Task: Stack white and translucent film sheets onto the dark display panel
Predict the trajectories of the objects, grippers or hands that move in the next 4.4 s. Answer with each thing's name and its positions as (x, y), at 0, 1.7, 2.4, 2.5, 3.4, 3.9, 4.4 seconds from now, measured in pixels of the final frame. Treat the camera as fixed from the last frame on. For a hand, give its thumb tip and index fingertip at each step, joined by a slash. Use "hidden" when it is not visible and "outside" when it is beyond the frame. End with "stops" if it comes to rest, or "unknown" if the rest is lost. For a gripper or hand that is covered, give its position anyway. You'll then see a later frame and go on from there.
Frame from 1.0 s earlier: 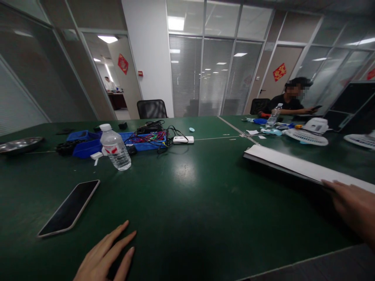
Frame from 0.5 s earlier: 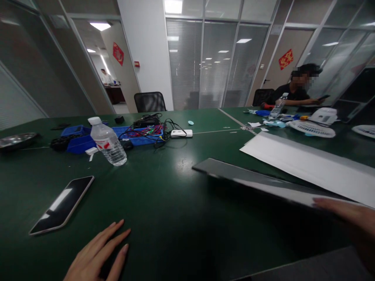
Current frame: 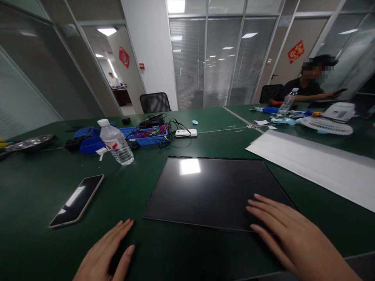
dark display panel: (218, 190) (192, 221) stops
translucent film sheet: hidden (261, 147) (218, 179) (209, 183) (206, 186) stops
translucent film sheet: hidden hidden hidden hidden hidden (282, 160) (261, 167)
right hand: (257, 230)/(249, 209) (296, 168)/(292, 167) (226, 208)/(216, 206) (221, 211)/(210, 210) (295, 165)/(301, 159) (300, 168)/(303, 164) unknown

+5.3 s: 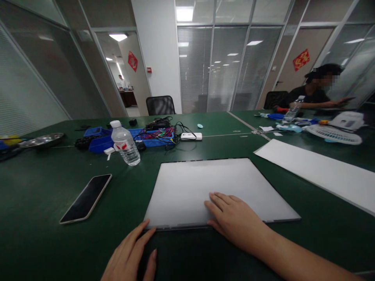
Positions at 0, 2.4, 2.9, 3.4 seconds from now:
translucent film sheet: hidden (226, 188) (221, 191) (217, 191)
right hand: (211, 220)/(206, 204) (222, 229)/(211, 216) (295, 213)/(295, 196) (285, 222)/(285, 200)

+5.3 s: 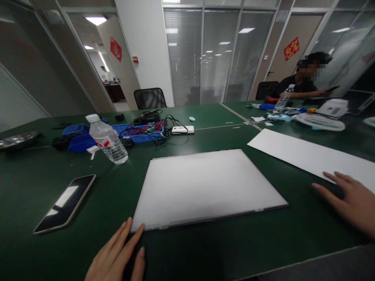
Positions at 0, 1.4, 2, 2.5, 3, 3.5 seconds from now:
white film sheet: (313, 158) (254, 167) (218, 185) (215, 186) (210, 185) (205, 186)
left hand: (139, 254)/(142, 227) (137, 254)/(142, 230) (139, 253)/(139, 225) (138, 252)/(141, 225) (139, 253)/(137, 225) (136, 251)/(132, 226)
right hand: (311, 185)/(323, 177) (283, 214)/(273, 199) (275, 221)/(258, 211) (277, 203)/(283, 188) (267, 207)/(273, 189) (265, 209)/(269, 189)

